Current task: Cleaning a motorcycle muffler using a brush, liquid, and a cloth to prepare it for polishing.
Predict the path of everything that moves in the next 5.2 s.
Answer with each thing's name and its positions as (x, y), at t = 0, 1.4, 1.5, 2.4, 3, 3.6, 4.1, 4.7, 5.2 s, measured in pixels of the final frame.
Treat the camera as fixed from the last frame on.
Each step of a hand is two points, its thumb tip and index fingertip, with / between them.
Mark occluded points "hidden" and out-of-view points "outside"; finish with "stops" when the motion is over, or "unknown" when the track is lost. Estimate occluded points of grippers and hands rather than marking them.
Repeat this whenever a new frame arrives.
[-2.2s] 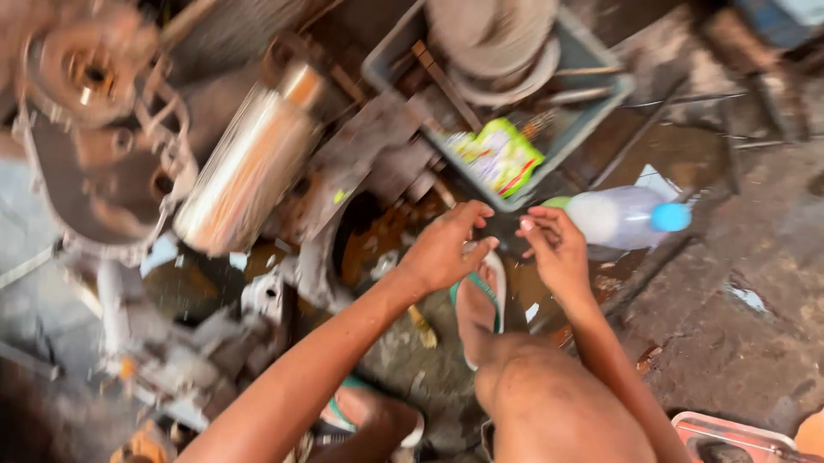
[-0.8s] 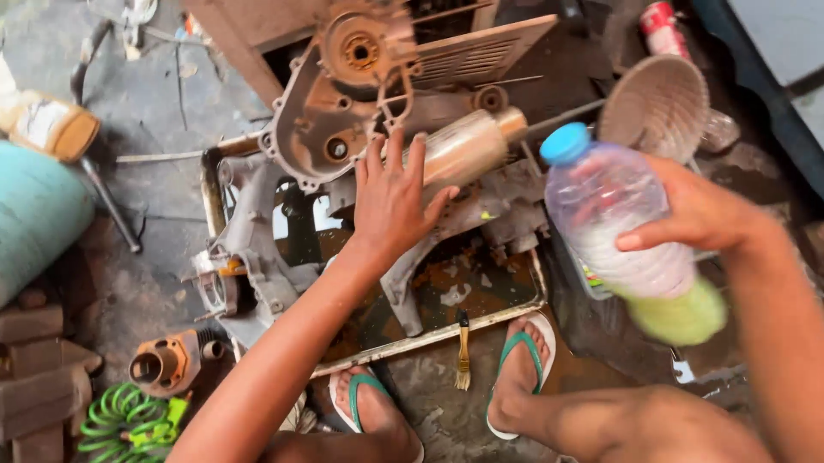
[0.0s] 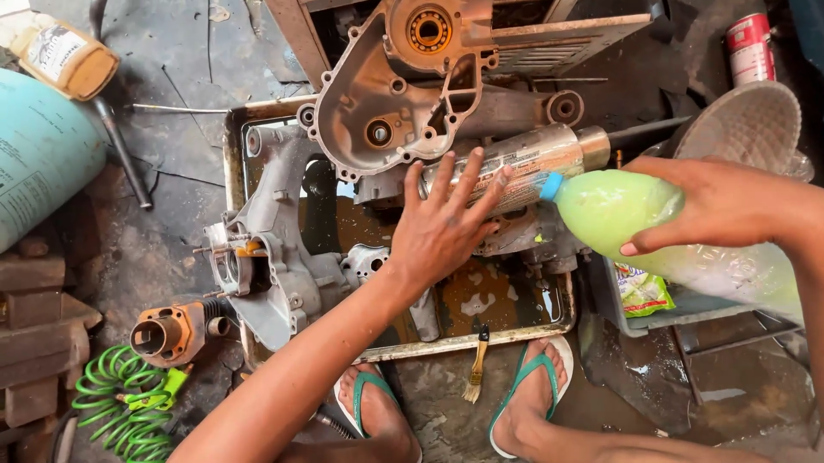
plastic bottle of green liquid with blue cap: (676, 238) (696, 263) (697, 263) (702, 262) (687, 264) (646, 263) (621, 263) (612, 266) (622, 263)
left hand: (500, 227)/(503, 167) (562, 183)/(517, 131) (561, 170)/(518, 129) (564, 188)/(519, 130) (504, 209)/(499, 157) (472, 221)/(462, 167) (472, 206)/(461, 159) (465, 206)/(462, 158) (441, 222)/(459, 156)
right hand: (629, 256)/(621, 195) (647, 271)/(658, 202) (647, 272)/(658, 203) (652, 269)/(668, 203) (637, 274)/(653, 202) (593, 277)/(609, 199) (569, 281)/(588, 206) (559, 281)/(570, 197) (569, 279)/(589, 200)

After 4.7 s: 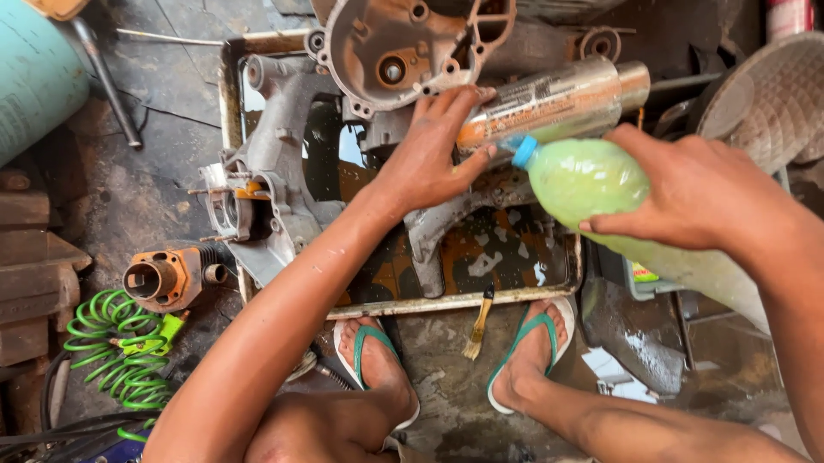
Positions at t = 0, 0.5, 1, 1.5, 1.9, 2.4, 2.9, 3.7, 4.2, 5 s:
plastic bottle of green liquid with blue cap: (646, 216) (658, 213) (629, 216) (623, 224) (623, 224) (670, 214) (714, 217) (671, 308) (645, 311) (637, 311)
chrome cylindrical muffler: (546, 108) (546, 109) (550, 110) (552, 112) (555, 112) (550, 115) (547, 115) (547, 111) (547, 103) (553, 91)
left hand: (494, 145)/(493, 92) (466, 162)/(491, 89) (475, 160)/(491, 94) (482, 176)/(494, 97) (483, 150)/(496, 100) (472, 186)/(494, 98) (477, 180)/(492, 87) (476, 169)/(492, 81) (477, 148)/(458, 89) (501, 154)/(484, 91)
right hand: (589, 229)/(607, 141) (600, 227)/(626, 145) (574, 233)/(598, 149) (567, 240)/(584, 153) (566, 241)/(582, 156) (646, 241)/(655, 145) (706, 254)/(760, 149) (664, 314)/(743, 293) (635, 313)/(714, 294) (624, 319)/(713, 294)

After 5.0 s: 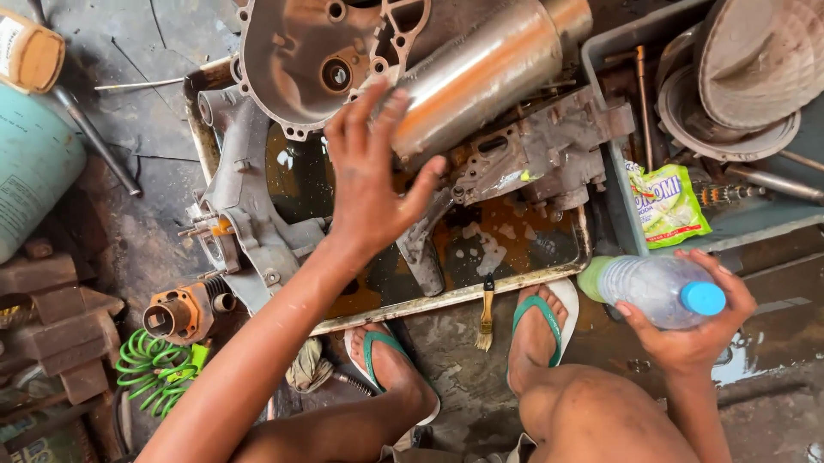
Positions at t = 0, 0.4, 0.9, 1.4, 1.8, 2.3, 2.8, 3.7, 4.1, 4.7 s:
plastic bottle of green liquid with blue cap: (650, 288) (638, 293) (632, 308) (672, 323) (708, 321) (712, 312) stops
chrome cylindrical muffler: (479, 77) (480, 69) (470, 77) (470, 77) (470, 77) (470, 77) (473, 79) (477, 104) stops
left hand: (440, 157)/(404, 94) (448, 153)/(425, 96) (467, 188)/(486, 164) (665, 317)/(689, 297) (682, 292)/(707, 264) (568, 208)/(578, 181) (426, 171)/(384, 134) (423, 158)/(383, 106) (427, 170)/(386, 118) (432, 174)/(392, 124)
right hand: (620, 309)/(719, 273) (642, 287)/(695, 260) (634, 321)/(683, 303) (771, 348)/(779, 345) outside outside (535, 30)/outside (489, 142)/(505, 39) (452, 177)/(478, 96) (435, 174)/(460, 62)

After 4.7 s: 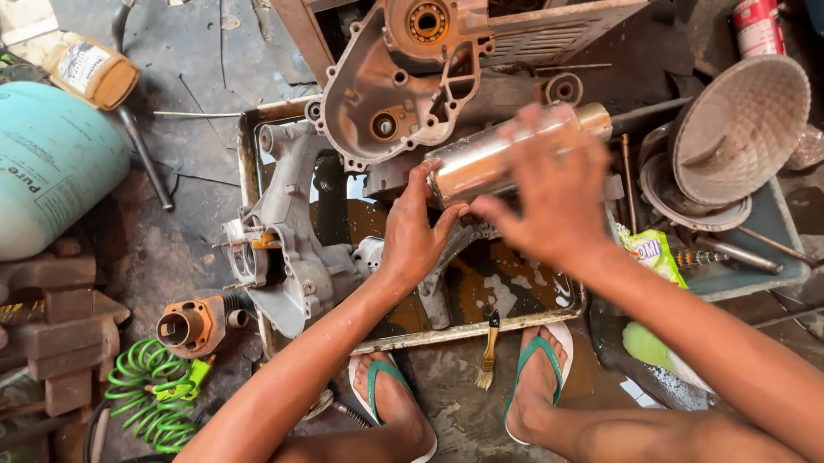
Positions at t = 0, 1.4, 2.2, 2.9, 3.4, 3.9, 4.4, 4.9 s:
left hand: (467, 203)/(438, 161) (464, 219)/(440, 169) (463, 219)/(439, 171) (467, 215)/(441, 168) (465, 215)/(440, 167) (461, 214)/(435, 160) (480, 216)/(440, 156) (461, 225)/(444, 176)
right hand: (474, 200)/(502, 119) (456, 198)/(475, 140) (457, 223)/(475, 156) (486, 195)/(495, 143) (518, 156)/(548, 108) (457, 200)/(468, 146) (519, 166)/(550, 114) (460, 212)/(473, 157)

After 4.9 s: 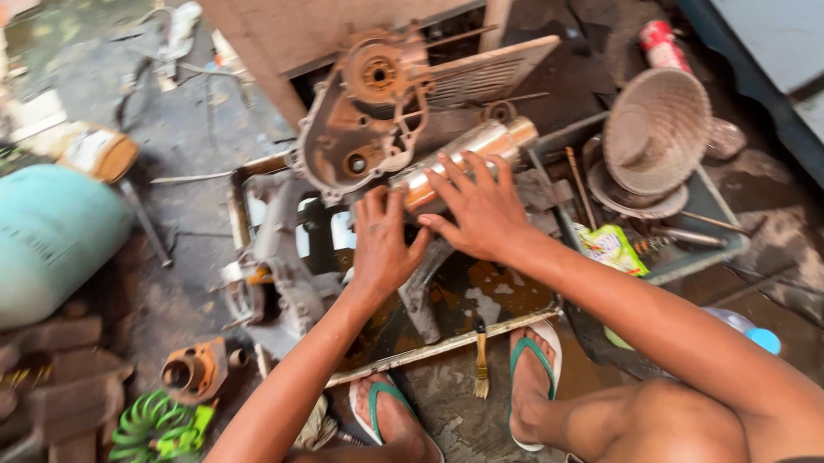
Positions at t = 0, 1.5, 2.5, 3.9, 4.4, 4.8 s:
cloth-wrapped rotary grinder handpiece on flexible shaft: (315, 427) (315, 427) (315, 427) (315, 427) (309, 407) (233, 446)
left hand: (428, 234)/(407, 193) (430, 217)/(415, 222) (429, 218)/(414, 221) (264, 436)/(254, 433) (320, 416)/(312, 419) (262, 431)/(232, 431)
right hand: (423, 221)/(428, 175) (415, 238)/(425, 176) (418, 224)/(421, 179) (256, 417)/(239, 399) (303, 429)/(318, 395) (242, 454)/(228, 430)

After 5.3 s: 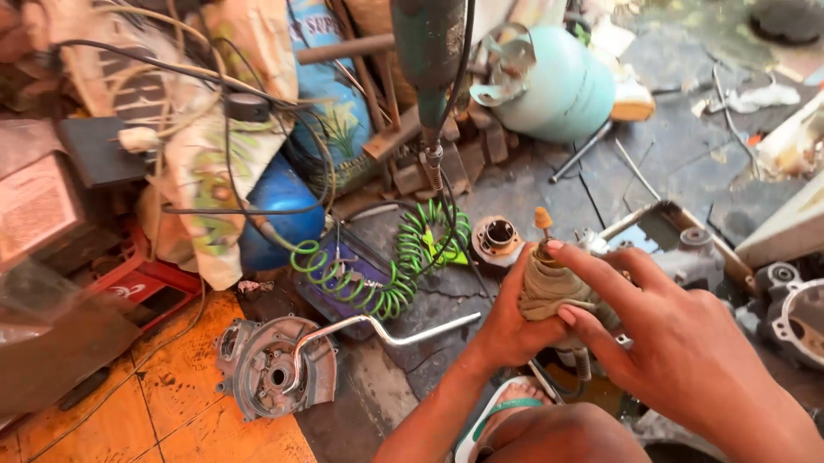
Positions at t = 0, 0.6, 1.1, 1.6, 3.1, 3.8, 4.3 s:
cloth-wrapped rotary grinder handpiece on flexible shaft: (554, 286) (645, 292) (646, 269) (649, 265) (736, 306) (776, 368) (767, 358)
left hand: (572, 312)/(564, 264) (650, 326)/(637, 250) (644, 303)/(634, 224) (649, 287)/(649, 222) (663, 251)/(672, 257) (707, 307)/(699, 313) (663, 325)/(648, 229)
right hand: (570, 319)/(555, 246) (649, 332)/(647, 227) (689, 320)/(720, 242) (618, 335)/(687, 215) (684, 394)/(787, 306) (695, 401)/(740, 288) (721, 373)/(762, 328)

